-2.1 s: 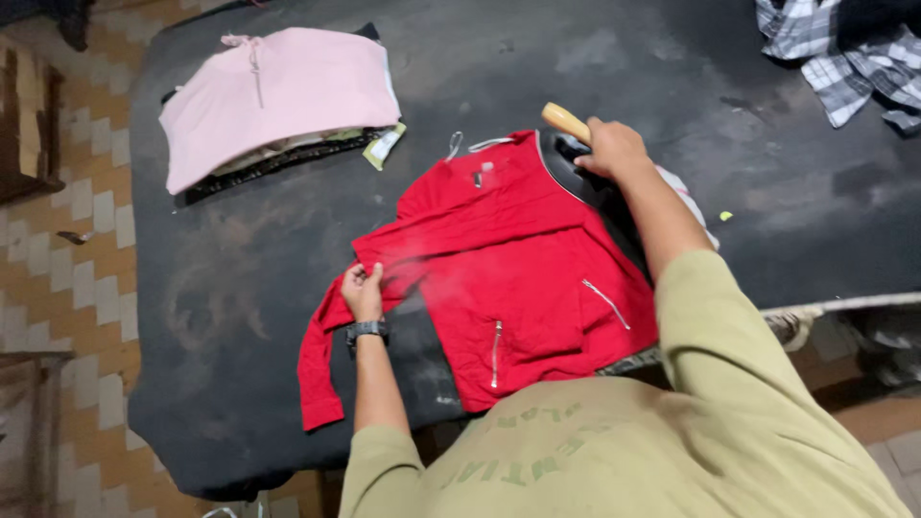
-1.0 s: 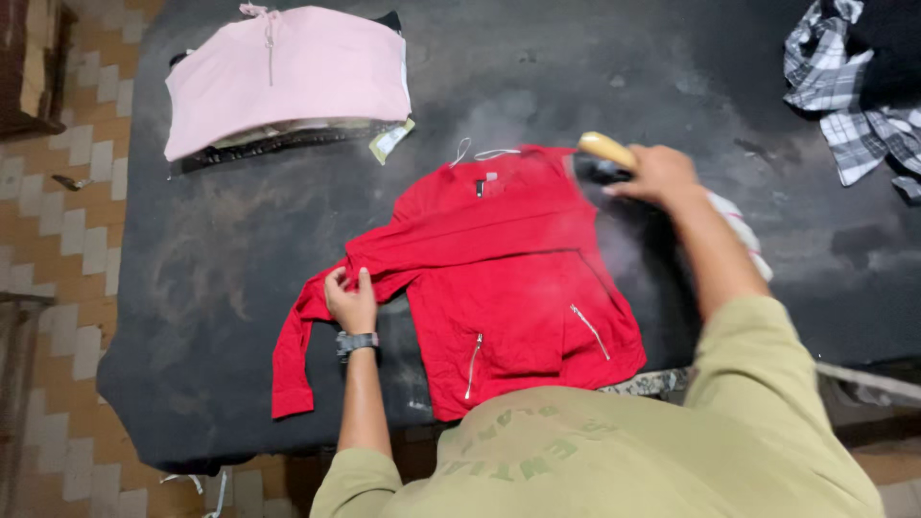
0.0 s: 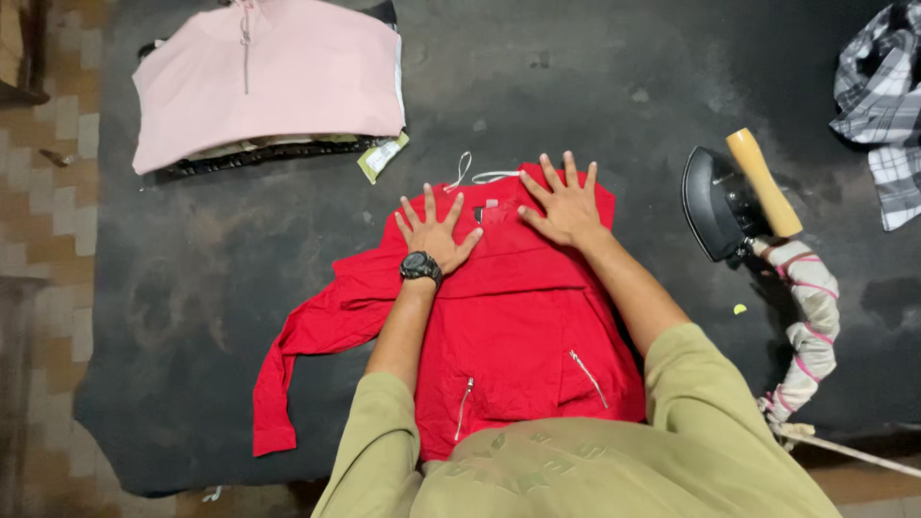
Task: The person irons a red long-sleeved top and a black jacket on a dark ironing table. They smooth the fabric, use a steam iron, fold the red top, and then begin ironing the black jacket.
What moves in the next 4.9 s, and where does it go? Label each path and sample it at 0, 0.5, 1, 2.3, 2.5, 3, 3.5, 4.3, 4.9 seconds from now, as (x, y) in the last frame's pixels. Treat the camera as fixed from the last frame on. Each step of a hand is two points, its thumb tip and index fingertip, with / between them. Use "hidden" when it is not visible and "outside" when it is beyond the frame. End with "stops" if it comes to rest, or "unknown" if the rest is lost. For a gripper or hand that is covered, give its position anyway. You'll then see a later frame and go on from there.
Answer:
steam iron with wooden handle: (734, 197) (734, 197) (734, 197) (698, 192) (582, 235) (463, 279) (686, 225) (834, 252) (834, 252)
left hand: (481, 233)/(459, 193) (368, 271)/(341, 271) (357, 268)/(338, 263) (451, 285)/(448, 274) (450, 280)/(450, 272) (381, 296)/(372, 290) (297, 371)/(259, 370) (395, 250)/(400, 237) (392, 240)/(385, 229)
right hand: (513, 216)/(519, 171) (567, 241)/(581, 204) (439, 270)/(435, 234) (696, 190)/(717, 144) (601, 227)/(581, 182) (479, 278)/(435, 238) (699, 229)/(705, 187) (615, 248)/(608, 248) (665, 232)/(667, 232)

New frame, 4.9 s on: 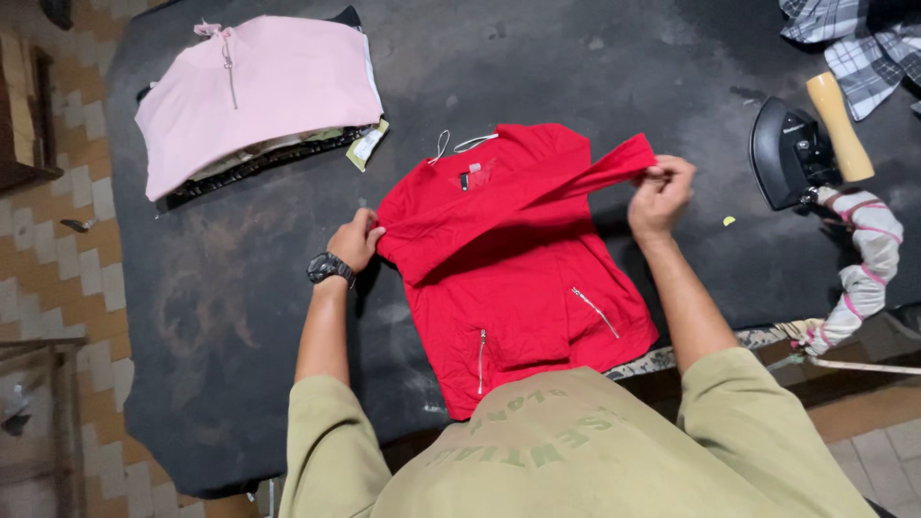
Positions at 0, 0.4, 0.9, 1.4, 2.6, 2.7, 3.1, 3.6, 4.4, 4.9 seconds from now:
steam iron with wooden handle: (803, 147) (803, 147) (803, 147) (803, 147) (389, 229) (378, 232) (470, 259) (565, 221) (693, 160) (732, 154)
left hand: (388, 224)/(380, 215) (395, 234)/(388, 229) (397, 223)/(386, 225) (395, 221)/(383, 225) (417, 292)/(400, 290) (416, 292)/(392, 289) (417, 294)/(383, 289) (410, 297)/(386, 288) (411, 292)/(387, 285) (471, 228)/(464, 219)
right hand: (640, 164)/(642, 165) (625, 170)/(625, 183) (618, 196)/(626, 186) (629, 188)/(640, 177) (392, 225)/(388, 204) (385, 234)/(377, 206) (488, 255)/(466, 230) (580, 226)/(568, 197) (706, 150)/(730, 131) (564, 189)/(584, 171)

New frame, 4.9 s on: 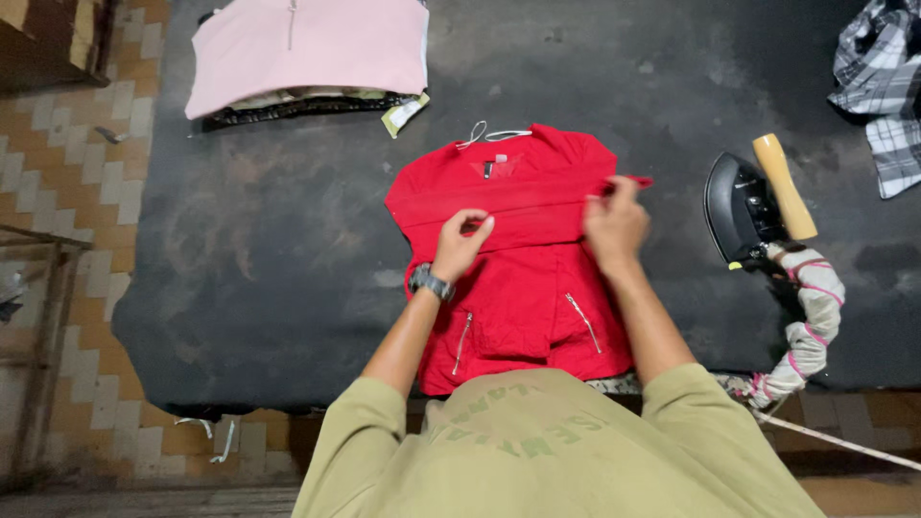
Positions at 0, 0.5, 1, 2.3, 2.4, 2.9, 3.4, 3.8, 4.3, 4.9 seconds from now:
red long-sleeved top: (511, 256) (504, 256) (508, 255) (508, 255) (508, 255) (504, 250) (503, 194) (507, 206) (517, 236) (509, 231)
steam iron with wooden handle: (751, 201) (751, 201) (745, 196) (668, 198) (693, 196) (743, 203) (743, 203) (743, 203) (736, 203) (585, 244)
left hand: (486, 218)/(481, 209) (473, 225)/(455, 196) (408, 264)/(389, 252) (404, 332)/(385, 305) (413, 337)/(404, 303) (432, 296)/(444, 284) (416, 221)/(412, 238) (410, 232)/(410, 246) (420, 289)/(407, 282) (429, 287)/(428, 285)
right hand: (583, 202)/(606, 189) (516, 239)/(531, 208) (736, 202)/(779, 186) (678, 201)/(702, 180) (698, 195)/(727, 171) (606, 254)/(605, 248) (600, 197)/(604, 207) (605, 207)/(620, 210) (743, 214)/(783, 204) (608, 237)/(616, 217)

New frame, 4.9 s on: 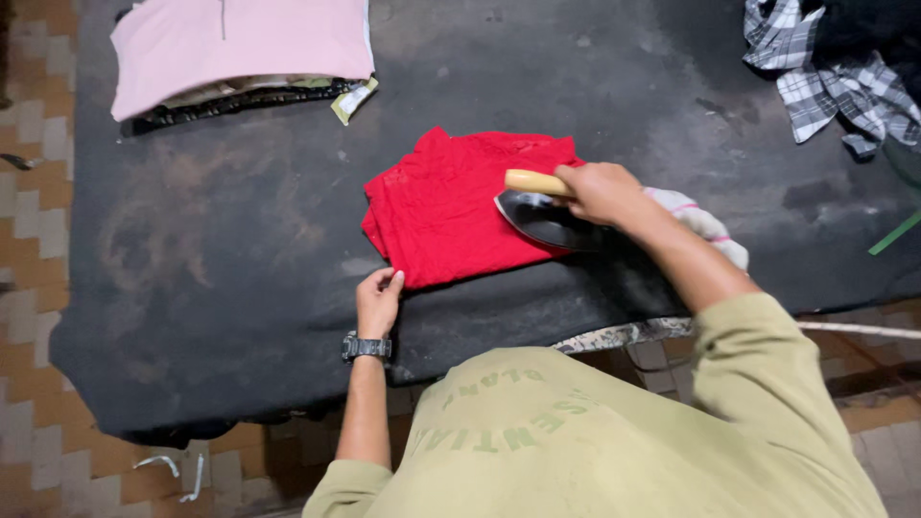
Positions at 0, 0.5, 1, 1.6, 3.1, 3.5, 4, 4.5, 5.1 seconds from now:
red long-sleeved top: (472, 209) (476, 209) (485, 212) (477, 228) (452, 212) (432, 215) stops
steam iron with wooden handle: (547, 209) (540, 150) (542, 144) (498, 179) (372, 194) (411, 268) (449, 146) (459, 293) (505, 243)
left hand: (399, 274)/(397, 273) (413, 243)/(395, 233) (465, 170)/(456, 158) (442, 151)/(427, 122) (401, 282)/(396, 288) (369, 282)/(370, 283) (399, 289)/(396, 296) (378, 278)/(373, 282) (393, 278)/(378, 271)
right hand: (567, 202)/(572, 182) (550, 147)/(565, 130) (546, 139)/(563, 128) (512, 171)/(515, 158) (379, 202)/(367, 166) (423, 265)/(388, 230) (449, 152)/(422, 93) (479, 291)/(432, 265) (528, 260)/(504, 204)

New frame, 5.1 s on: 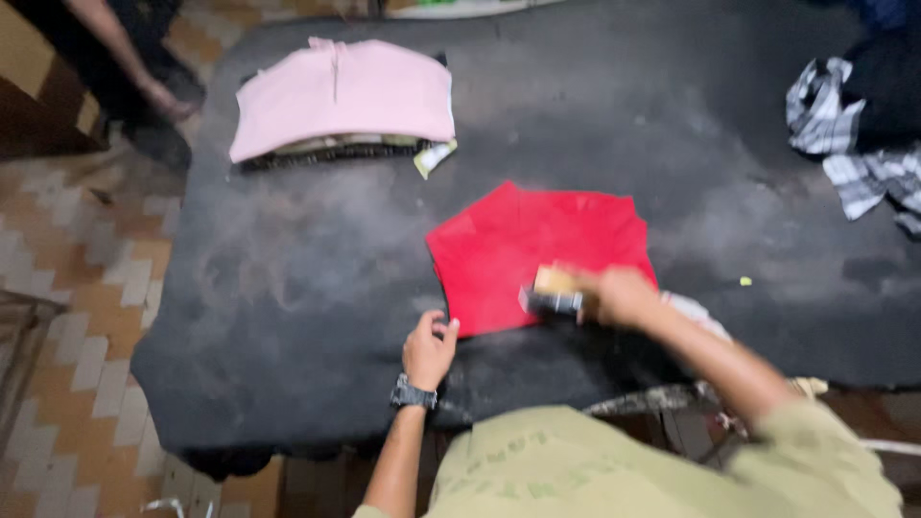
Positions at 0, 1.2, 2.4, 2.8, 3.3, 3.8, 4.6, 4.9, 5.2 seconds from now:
red long-sleeved top: (535, 252) (570, 247) (508, 271) (498, 272) (486, 302) (509, 293) stops
steam iron with wooden handle: (564, 295) (708, 259) (708, 259) (691, 255) (444, 268) (479, 266) (542, 219) (534, 225) (589, 317)
left hand: (454, 321)/(439, 314) (522, 307)/(496, 286) (458, 309)/(437, 281) (439, 356)/(428, 348) (441, 343)/(434, 340) (431, 356)/(419, 351) (434, 353)/(425, 349) (435, 351)/(427, 348) (428, 358)/(424, 355)
right hand: (585, 313)/(565, 259) (501, 207)/(494, 206) (587, 256)/(609, 231) (693, 245)/(717, 233) (454, 261)/(439, 234) (487, 281)/(489, 243) (542, 236)/(544, 181) (532, 231)/(531, 181) (604, 313)/(579, 279)

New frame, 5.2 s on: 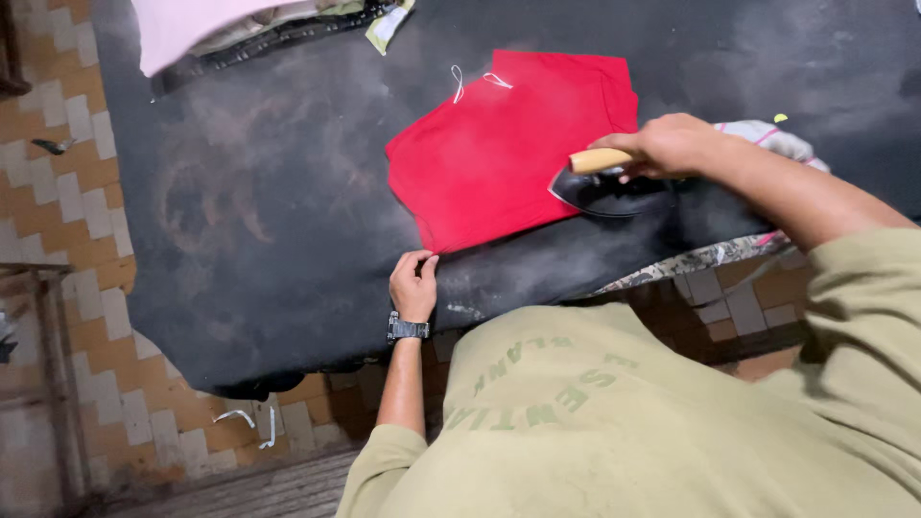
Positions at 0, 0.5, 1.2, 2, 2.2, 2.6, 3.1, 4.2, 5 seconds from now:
red long-sleeved top: (511, 148) (511, 148) (511, 148) (535, 137) (526, 139) (458, 93) outside outside outside
steam iron with wooden handle: (607, 183) (457, 233) (601, 143) (747, 73) stops
left hand: (434, 257)/(430, 255) (392, 243)/(391, 245) (376, 246)/(372, 243) (431, 213)/(398, 222) (430, 208)/(422, 227) (366, 136)/(376, 138) outside unknown
right hand: (623, 175)/(591, 139) (474, 226)/(420, 206) (605, 156)/(598, 94) (621, 140)/(644, 123) (605, 147)/(620, 144) (561, 51)/(555, 53) outside (479, 215)/(475, 200) outside

